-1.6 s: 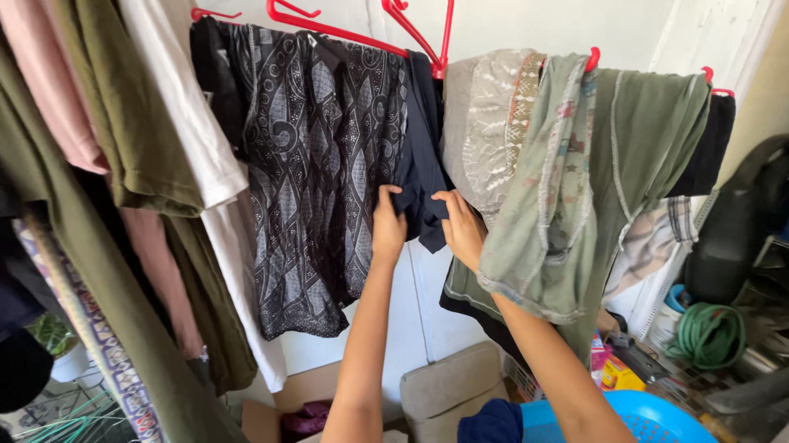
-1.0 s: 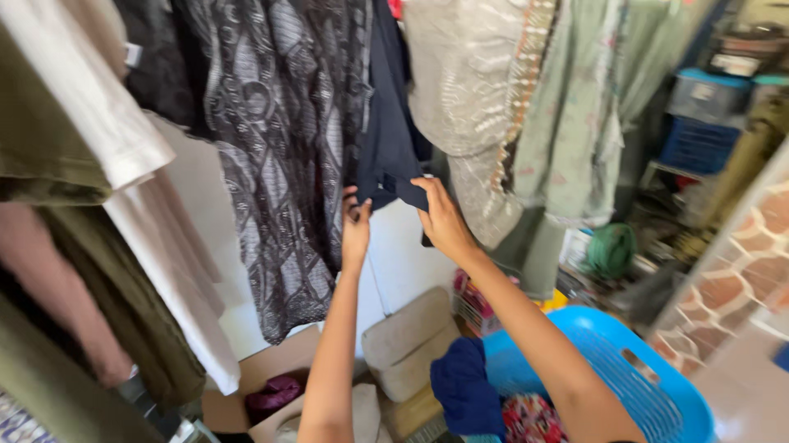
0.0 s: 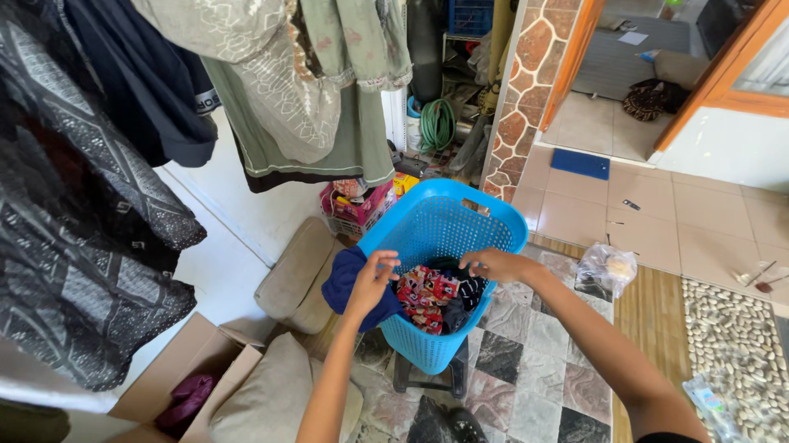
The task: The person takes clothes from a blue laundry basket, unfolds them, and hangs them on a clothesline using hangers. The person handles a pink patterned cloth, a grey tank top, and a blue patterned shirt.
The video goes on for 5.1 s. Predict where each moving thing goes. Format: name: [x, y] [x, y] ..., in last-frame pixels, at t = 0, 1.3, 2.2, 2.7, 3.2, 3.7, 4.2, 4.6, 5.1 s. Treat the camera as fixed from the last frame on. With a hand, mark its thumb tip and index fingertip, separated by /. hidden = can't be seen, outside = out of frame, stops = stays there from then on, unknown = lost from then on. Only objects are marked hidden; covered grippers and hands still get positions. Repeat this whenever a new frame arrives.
red and pink Mickey Mouse shorts: [425, 297] [423, 312] [425, 294] [430, 266] [458, 267] [459, 298] [366, 415] outside outside
right hand: [475, 269]/[462, 267] [422, 292]/[411, 291] [423, 269]/[420, 279] [447, 213]/[434, 214] [496, 239]/[479, 231] [487, 297]/[477, 265] [378, 404]/[364, 380] [347, 414]/[336, 414] outside

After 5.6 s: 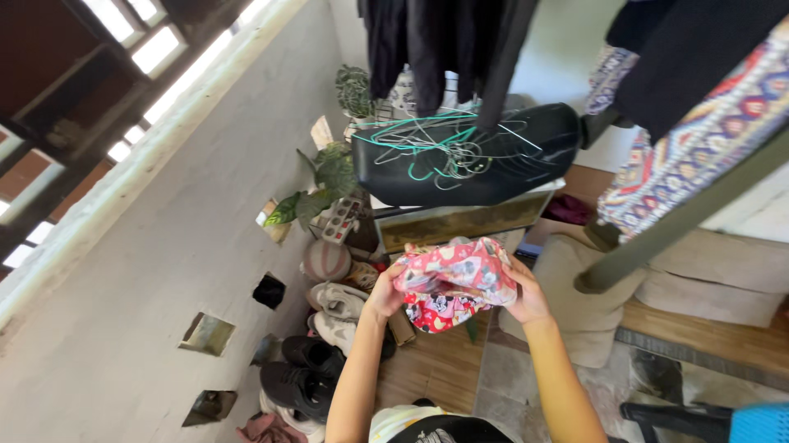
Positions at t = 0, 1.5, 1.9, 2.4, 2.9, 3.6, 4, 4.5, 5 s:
red and pink Mickey Mouse shorts: [452, 282] [445, 288] [465, 291] [458, 294] [435, 306] [505, 316] [592, 335] [742, 351] [771, 344]
left hand: [405, 267]/[419, 261] [404, 279]/[409, 278] [397, 271]/[401, 274] [375, 248]/[394, 248] [463, 293]/[484, 297] [520, 330]/[538, 325] [572, 292]/[585, 297] [666, 309]/[661, 268] [725, 232]/[721, 159]
right hand: [505, 269]/[493, 249] [490, 288]/[482, 268] [516, 290]/[512, 274] [567, 304]/[568, 293] [483, 303]/[472, 298] [493, 309]/[490, 299] [633, 354]/[627, 334] outside outside

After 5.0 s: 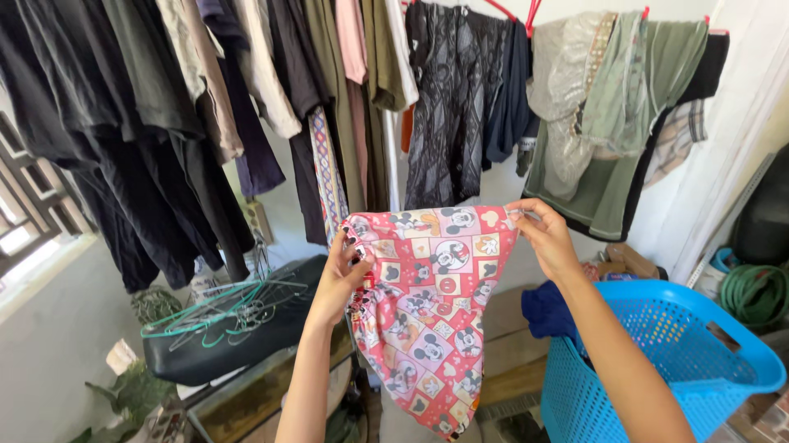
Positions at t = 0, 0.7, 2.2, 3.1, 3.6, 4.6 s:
red and pink Mickey Mouse shorts: [425, 308] [382, 176] [438, 85] [502, 78] [521, 94] [549, 113]
left hand: [365, 261]/[348, 231] [304, 136]/[300, 111] [354, 34]/[333, 6] outside outside [555, 58]/[547, 45]
right hand: [514, 218]/[510, 211] [472, 80]/[471, 73] outside [533, 9]/outside [530, 18]/outside [540, 79]/[539, 67]

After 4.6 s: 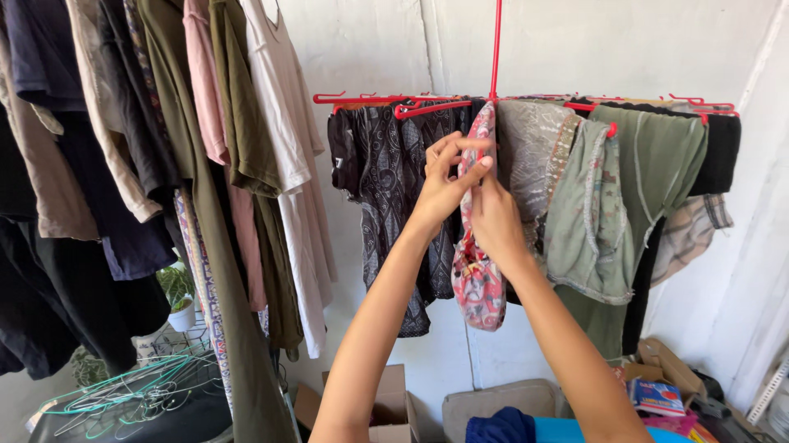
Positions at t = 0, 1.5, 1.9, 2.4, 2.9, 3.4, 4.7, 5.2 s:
red and pink Mickey Mouse shorts: [478, 240] [433, 334] stops
left hand: [487, 165]/[480, 146] outside outside outside outside outside outside outside
right hand: [477, 185]/[479, 167] outside outside outside outside outside outside outside

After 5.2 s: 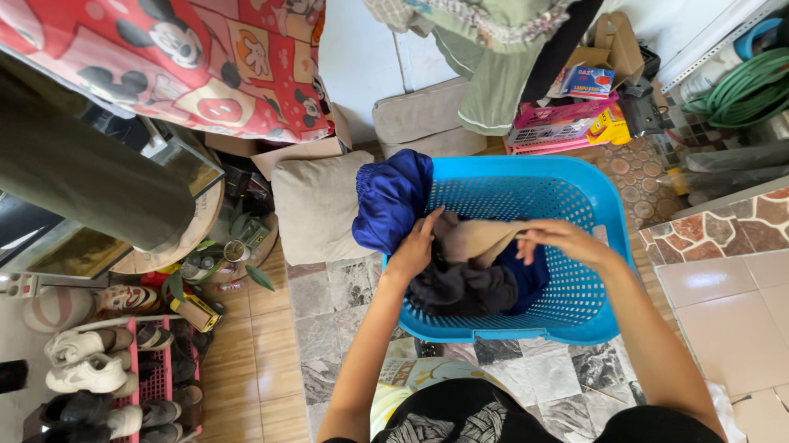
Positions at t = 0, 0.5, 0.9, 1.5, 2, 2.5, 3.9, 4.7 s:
grey-blue briefs with lettered waistband: hidden hidden hidden hidden hidden hidden [484, 221] [456, 246]
tan garment: [475, 240] [484, 230] [457, 296] stops
dark grey garment: [465, 288] [465, 288] [462, 297] [511, 217] [504, 274] [512, 276] stops
left hand: [431, 239]/[440, 208] [434, 241]/[440, 221] [431, 240]/[439, 221] [425, 243]/[435, 223] [426, 244]/[435, 224] [423, 248]/[430, 228] [466, 241]/[458, 205] [434, 210]/[449, 195]
right hand: [530, 235]/[514, 238] [510, 231]/[525, 233] [448, 305]/[427, 263] [544, 211]/[536, 195] [511, 266]/[518, 264] [453, 309]/[428, 305] [516, 218]/[518, 206] [484, 234]/[487, 205]

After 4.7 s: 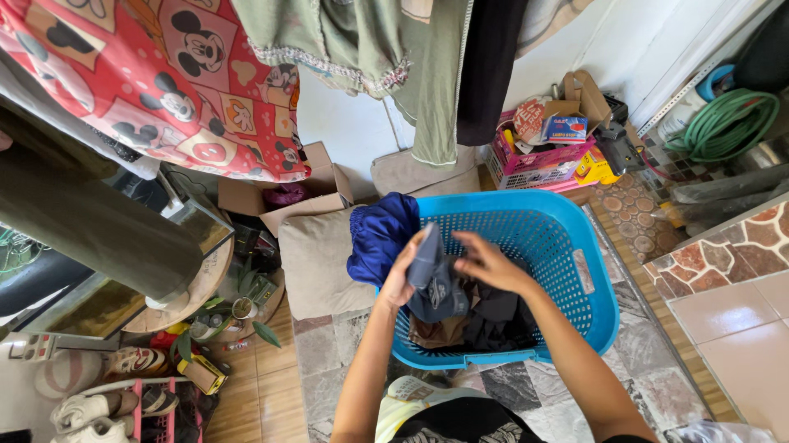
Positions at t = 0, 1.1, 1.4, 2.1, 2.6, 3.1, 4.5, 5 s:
grey-blue briefs with lettered waistband: [434, 278] [467, 258] [435, 275] [440, 282] [475, 255] [455, 272] [221, 230] outside
left hand: [410, 245]/[426, 232] [409, 250]/[419, 237] [419, 248]/[435, 233] [446, 271]/[454, 235] [429, 245]/[429, 237] [435, 248]/[436, 245] [80, 181]/[85, 165] outside
right hand: [459, 266]/[461, 239] [537, 244]/[523, 227] [482, 282]/[479, 268] [464, 268]/[458, 261] [504, 232]/[500, 206] [481, 244]/[475, 222] [232, 132]/[218, 102] outside

